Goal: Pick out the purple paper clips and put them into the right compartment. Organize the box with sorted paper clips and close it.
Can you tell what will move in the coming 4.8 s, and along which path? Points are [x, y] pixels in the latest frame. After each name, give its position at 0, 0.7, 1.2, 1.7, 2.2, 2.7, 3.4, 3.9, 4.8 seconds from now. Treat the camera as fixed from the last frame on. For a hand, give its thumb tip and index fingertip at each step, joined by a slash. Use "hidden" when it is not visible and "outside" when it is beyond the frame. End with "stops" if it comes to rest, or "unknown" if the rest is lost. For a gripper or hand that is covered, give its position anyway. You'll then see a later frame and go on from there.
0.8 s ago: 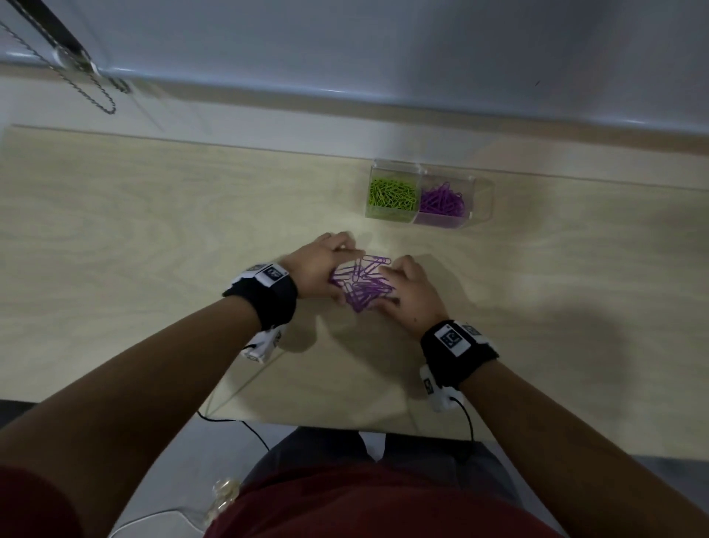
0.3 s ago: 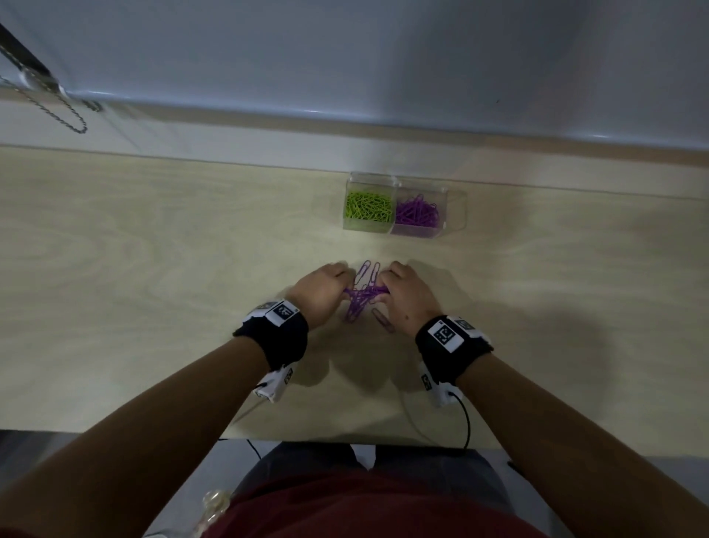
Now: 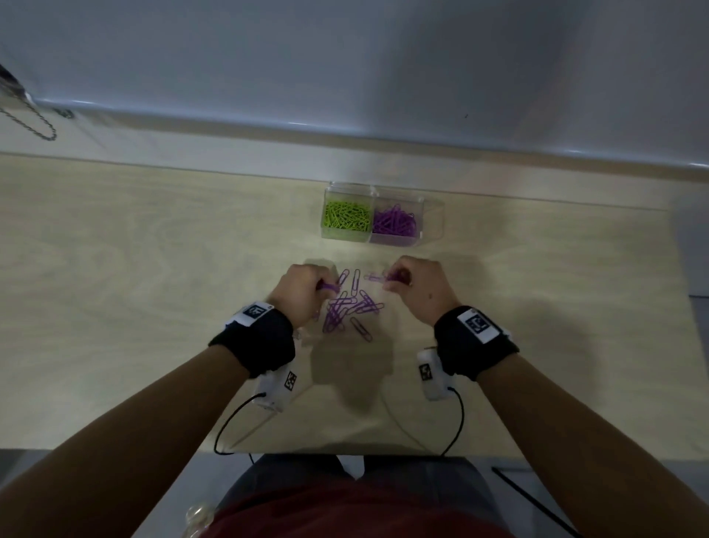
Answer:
left hand: [332, 291]/[332, 291] [393, 222]/[396, 211] [294, 331]/[303, 308] [349, 324]/[329, 289] [322, 305]/[326, 291] [336, 300]/[340, 297] [354, 247]/[358, 244] [317, 308]/[314, 307] [341, 181]/[328, 207]
right hand: [383, 285]/[393, 283] [426, 249]/[418, 244] [368, 299]/[340, 283] [357, 332]/[367, 298] [374, 316]/[371, 308] [407, 223]/[410, 215] [357, 314]/[347, 311] [380, 305]/[378, 298] [406, 234]/[406, 234]

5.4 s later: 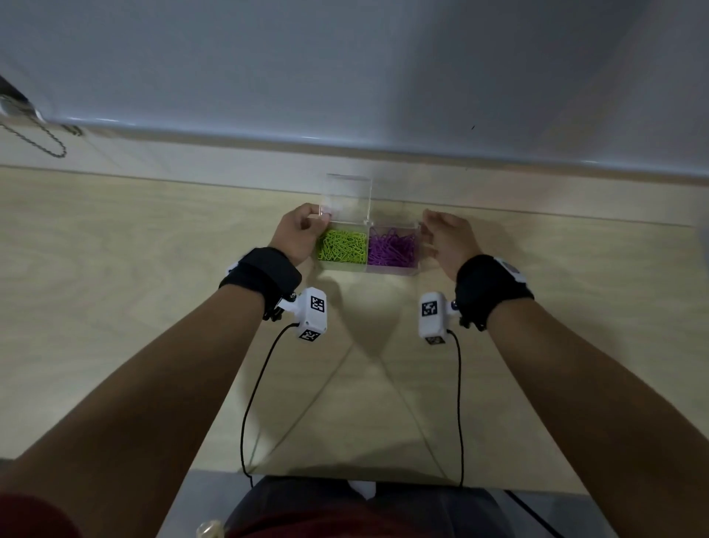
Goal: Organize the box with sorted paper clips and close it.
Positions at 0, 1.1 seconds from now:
left hand: [327, 214]/[332, 219] [366, 250]/[363, 245]

